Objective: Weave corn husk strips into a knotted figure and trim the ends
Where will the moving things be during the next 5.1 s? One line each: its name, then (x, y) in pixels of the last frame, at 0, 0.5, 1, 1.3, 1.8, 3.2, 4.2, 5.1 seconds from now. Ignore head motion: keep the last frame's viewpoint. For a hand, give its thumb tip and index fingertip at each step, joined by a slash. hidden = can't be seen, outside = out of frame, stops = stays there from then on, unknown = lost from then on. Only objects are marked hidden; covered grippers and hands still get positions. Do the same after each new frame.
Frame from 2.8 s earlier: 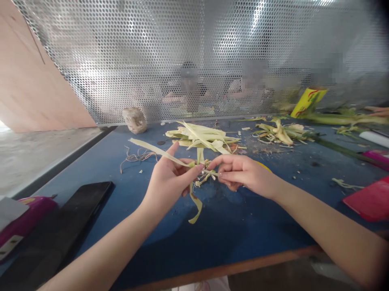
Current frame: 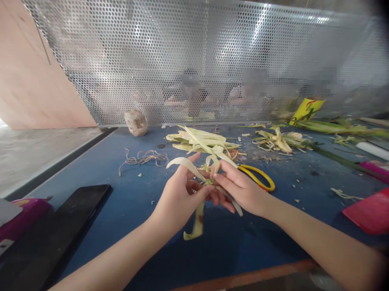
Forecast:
left hand: (214, 185)/(200, 155) (215, 176)/(200, 156) (221, 188)/(204, 160) (223, 198)/(207, 162) (209, 184)/(207, 175) (211, 196)/(185, 145) (205, 176)/(204, 161) (211, 175)/(204, 159)
right hand: (212, 176)/(212, 182) (213, 175)/(214, 179) (213, 178)/(218, 184) (214, 174)/(218, 182) (211, 185)/(209, 186) (205, 195)/(209, 193) (205, 190)/(201, 195) (207, 193)/(211, 203)

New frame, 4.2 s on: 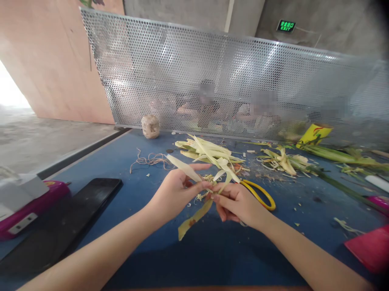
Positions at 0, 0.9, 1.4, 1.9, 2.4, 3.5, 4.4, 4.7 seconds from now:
left hand: (211, 182)/(211, 169) (217, 182)/(211, 168) (217, 187)/(210, 167) (216, 185)/(210, 167) (223, 205)/(218, 178) (221, 206)/(209, 174) (223, 210)/(218, 182) (222, 212)/(218, 185)
right hand: (209, 196)/(204, 201) (210, 199)/(213, 209) (213, 197)/(212, 207) (211, 202)/(210, 211) (211, 194)/(217, 204) (213, 197)/(215, 198) (218, 184)/(218, 195) (214, 201)/(210, 196)

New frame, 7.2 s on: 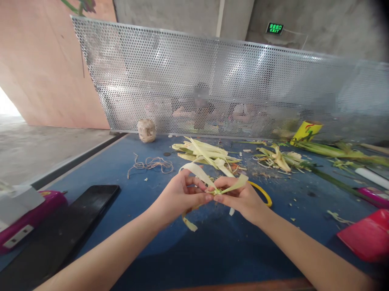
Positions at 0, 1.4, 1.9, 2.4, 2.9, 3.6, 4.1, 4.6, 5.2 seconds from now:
knotted corn husk strips: (216, 192) (213, 190) (217, 190) (214, 189) (216, 191) (207, 185) (208, 190) (209, 189) (205, 183)
left hand: (216, 198)/(204, 170) (209, 180)/(198, 161) (217, 189)/(205, 172) (220, 193)/(203, 165) (222, 199)/(205, 164) (215, 190)/(197, 161) (218, 197)/(201, 161) (214, 190)/(202, 160) (212, 187)/(198, 163)
right hand: (212, 200)/(208, 194) (211, 192)/(212, 197) (214, 184)/(211, 192) (216, 184)/(212, 184) (217, 185)/(217, 188) (212, 192)/(211, 186) (213, 194)/(208, 194) (219, 189)/(225, 203) (220, 180)/(221, 191)

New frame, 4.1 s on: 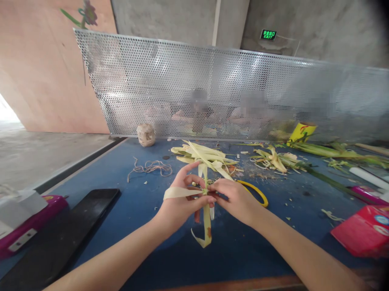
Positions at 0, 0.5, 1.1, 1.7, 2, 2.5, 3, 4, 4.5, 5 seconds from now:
knotted corn husk strips: (205, 192) (207, 190) (203, 185) (194, 189) (188, 186) (196, 179) (201, 181) (196, 184) (196, 183) (199, 181)
left hand: (215, 197)/(199, 164) (211, 190)/(200, 163) (209, 188)/(196, 165) (199, 184)/(186, 159) (192, 177)/(178, 160) (196, 179)/(183, 158) (200, 182)/(191, 162) (195, 177)/(187, 167) (198, 180)/(187, 172) (198, 179)/(187, 168)
right hand: (211, 195)/(206, 195) (216, 190)/(222, 203) (217, 182)/(218, 192) (205, 195)/(198, 196) (194, 200)/(187, 203) (203, 174)/(199, 177) (206, 173)/(207, 180) (197, 206)/(190, 185) (200, 193)/(194, 192) (200, 176)/(205, 183)

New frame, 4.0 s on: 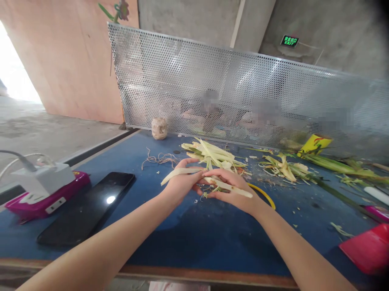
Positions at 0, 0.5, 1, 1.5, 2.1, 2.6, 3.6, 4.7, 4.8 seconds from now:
knotted corn husk strips: (208, 177) (208, 177) (211, 175) (215, 176) (214, 175) (211, 177) (214, 180) (214, 184) (214, 183)
left hand: (208, 171)/(200, 161) (210, 174)/(200, 166) (211, 173)/(201, 162) (218, 179)/(208, 163) (217, 179)/(207, 161) (214, 178)/(204, 164) (219, 184)/(214, 169) (222, 199)/(222, 194) (224, 196)/(223, 195)
right hand: (209, 197)/(203, 177) (212, 186)/(206, 185) (213, 171)/(216, 178) (216, 172)/(216, 181) (214, 170)/(215, 183) (215, 190)/(215, 188) (216, 179)/(219, 183) (216, 187)/(217, 181) (216, 186)/(222, 179)

